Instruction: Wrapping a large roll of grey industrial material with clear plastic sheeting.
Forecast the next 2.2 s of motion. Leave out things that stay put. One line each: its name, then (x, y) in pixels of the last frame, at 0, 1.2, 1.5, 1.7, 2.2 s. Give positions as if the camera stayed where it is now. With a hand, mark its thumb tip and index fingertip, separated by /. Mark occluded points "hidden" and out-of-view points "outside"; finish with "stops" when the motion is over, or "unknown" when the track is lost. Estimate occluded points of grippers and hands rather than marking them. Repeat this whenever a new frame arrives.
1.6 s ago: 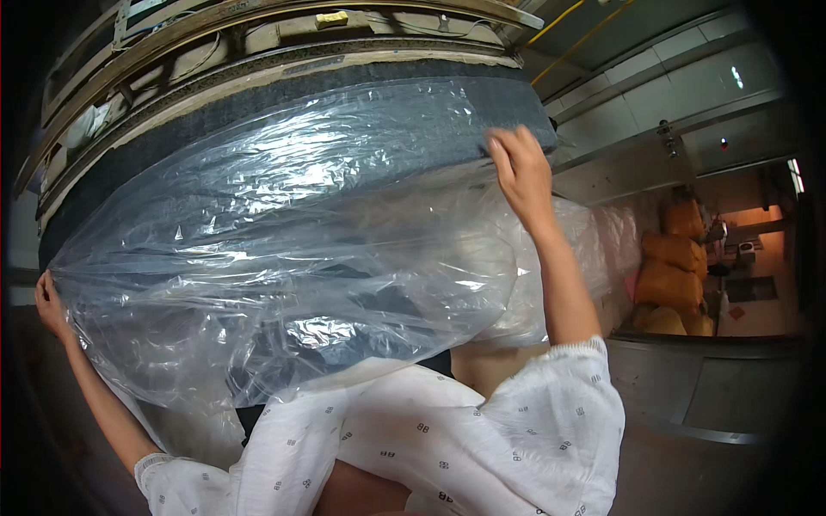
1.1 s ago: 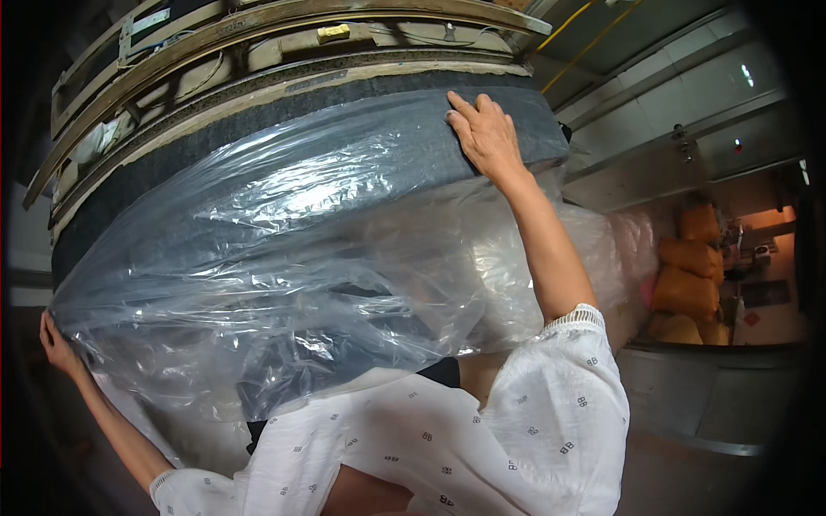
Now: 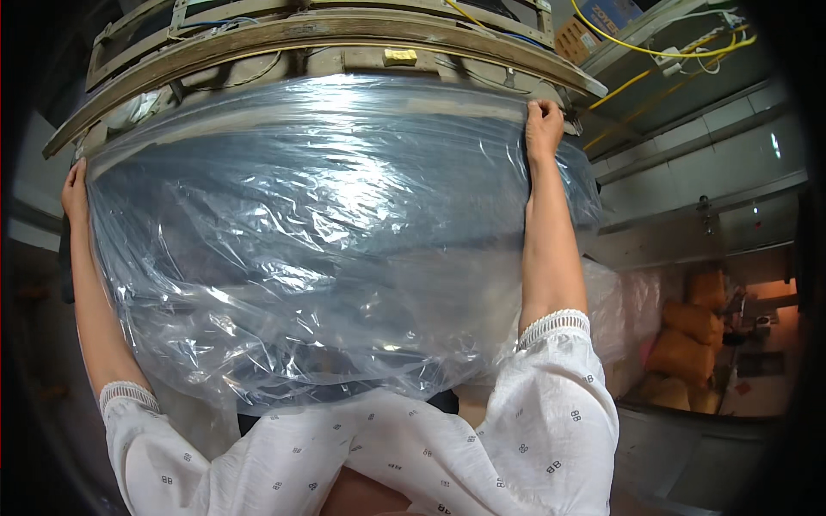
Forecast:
large clear plastic sheet: (323, 239) (268, 255) (304, 271) (326, 274) (420, 281)
left hand: (80, 161)/(81, 160) (24, 240)/(24, 231) unknown
right hand: (534, 101)/(536, 104) (544, 139)/(533, 140) (478, 169)/(476, 161) (477, 173)/(480, 156) (501, 220)/(512, 178)

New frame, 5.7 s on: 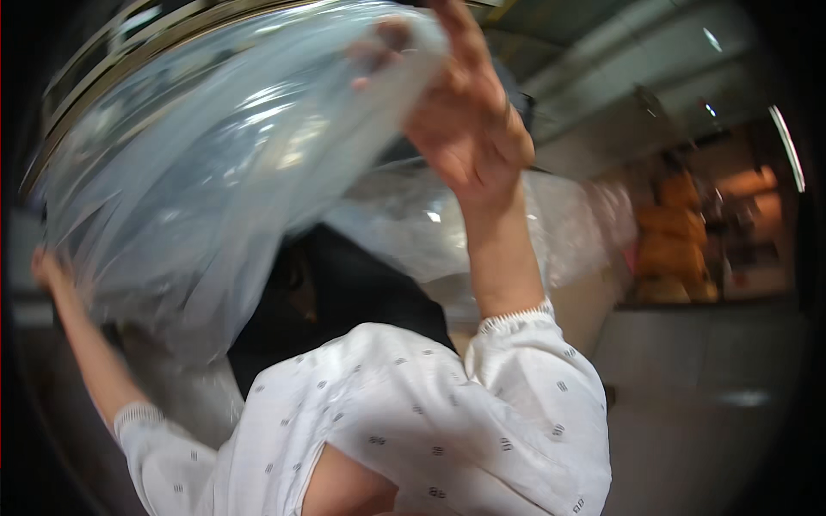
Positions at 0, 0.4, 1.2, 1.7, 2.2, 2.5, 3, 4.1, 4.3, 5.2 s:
large clear plastic sheet: (226, 174) (296, 187) (372, 190) (310, 191) (304, 194) (305, 191) (311, 202) (254, 189) (252, 188) (295, 193)
left hand: (38, 252)/(42, 251) (52, 238)/(54, 236) (63, 221)/(60, 222) (49, 272)/(47, 274) (50, 280)/(47, 280) (45, 291)/(42, 293) (53, 381)/(51, 379) (67, 191)/(65, 195) (62, 197)/(61, 203) unknown
right hand: (471, 105)/(407, 13) (615, 101)/(622, 77) (680, 102)/(687, 96) (477, 107)/(481, 97) (476, 88)/(475, 88) (452, 56)/(453, 57) (411, 57)/(417, 56) (470, 32)/(478, 35) (480, 35)/(493, 39) (521, 166)/(512, 166)

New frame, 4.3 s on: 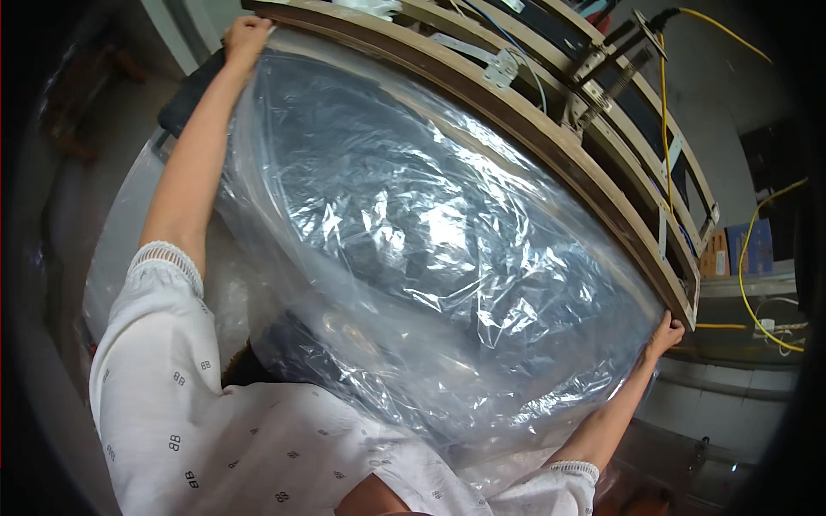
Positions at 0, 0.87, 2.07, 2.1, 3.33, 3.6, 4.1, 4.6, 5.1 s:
large clear plastic sheet: (419, 258) (445, 310) (530, 382) (533, 380) (477, 372) (442, 366) (422, 328) (429, 272) (431, 270)
left hand: (266, 20)/(260, 22) (135, 23)/(131, 33) (455, 159)/(454, 155) (454, 157)/(453, 153) (187, 318)/(180, 318) (214, 327)/(209, 327) (154, 160)/(162, 148) (312, 35)/(312, 34) (310, 32)/(298, 40)
right hand: (668, 311)/(671, 321) (582, 446)/(578, 439) (609, 434)/(605, 433) (613, 431)/(610, 430) (612, 278)/(616, 278) (583, 273)/(599, 268) (642, 262)/(641, 255) (626, 253)/(626, 253) (633, 256)/(638, 270)

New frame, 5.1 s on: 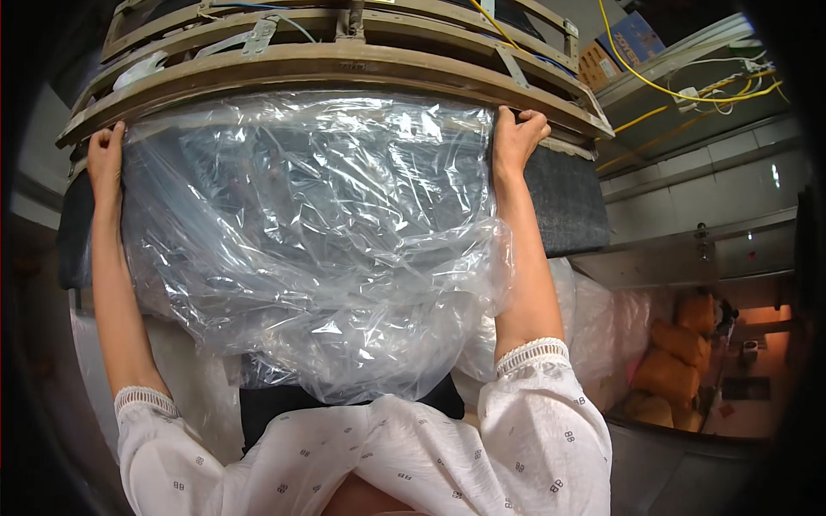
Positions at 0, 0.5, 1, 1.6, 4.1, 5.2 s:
large clear plastic sheet: (323, 239) (321, 234) (355, 301) (404, 362) (342, 264) (243, 306)
left hand: (121, 122)/(117, 135) (105, 138)/(107, 135) (95, 192)/(90, 168) (472, 277)/(491, 267) unknown
right hand: (508, 108)/(523, 118) (513, 116)/(517, 129) (502, 218)/(493, 216) (486, 303)/(476, 292) (584, 177)/(586, 168) (362, 338)/(357, 334)

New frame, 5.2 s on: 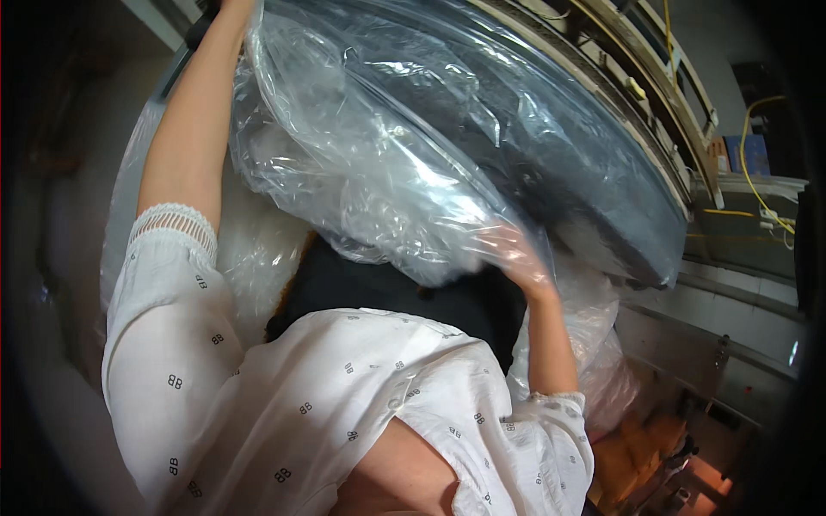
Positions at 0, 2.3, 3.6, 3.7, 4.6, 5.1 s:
large clear plastic sheet: (400, 155) (515, 190) (506, 153) (472, 132) (456, 123) (503, 131)
left hand: outside (167, 8)/(161, 6) outside outside outside outside
right hand: (495, 242)/(485, 237) (662, 228)/(676, 225) (728, 211)/(722, 205) (689, 205)/(689, 205) (689, 202)/(691, 212) (686, 189)/(684, 196)

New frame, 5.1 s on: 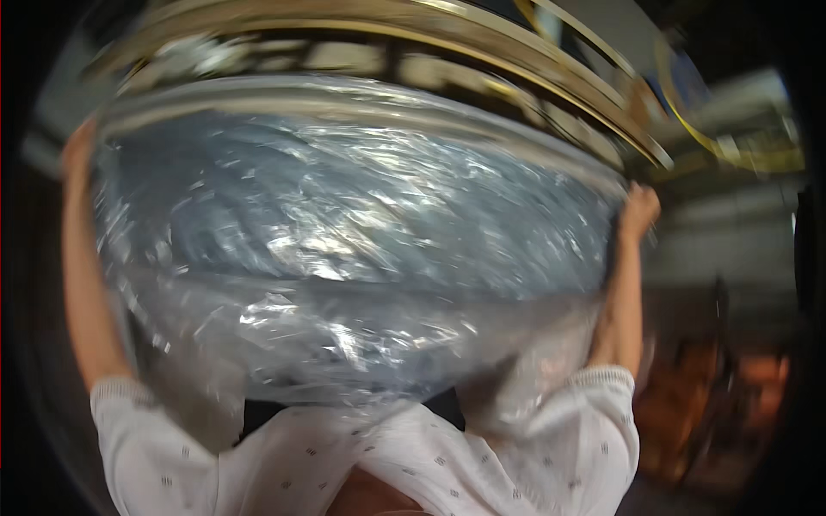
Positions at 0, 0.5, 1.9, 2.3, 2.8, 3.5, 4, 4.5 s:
large clear plastic sheet: (355, 239) (454, 267) (394, 254) (403, 239) (404, 238) (353, 269) (398, 267) (166, 348)
left hand: (87, 127)/(91, 122) (255, 94)/(257, 80) (170, 114)/(172, 112) (224, 60)/(222, 62) (210, 71)/(202, 81) (216, 244)/(213, 242) (289, 266)/(289, 254) (84, 429)/(70, 416)
right hand: (634, 187)/(635, 195) (618, 261)/(634, 250) (607, 177)/(607, 177) (607, 172)/(609, 175) (625, 178)/(624, 188) (636, 231)/(628, 226) (633, 219)/(630, 219) (628, 219)/(626, 213)

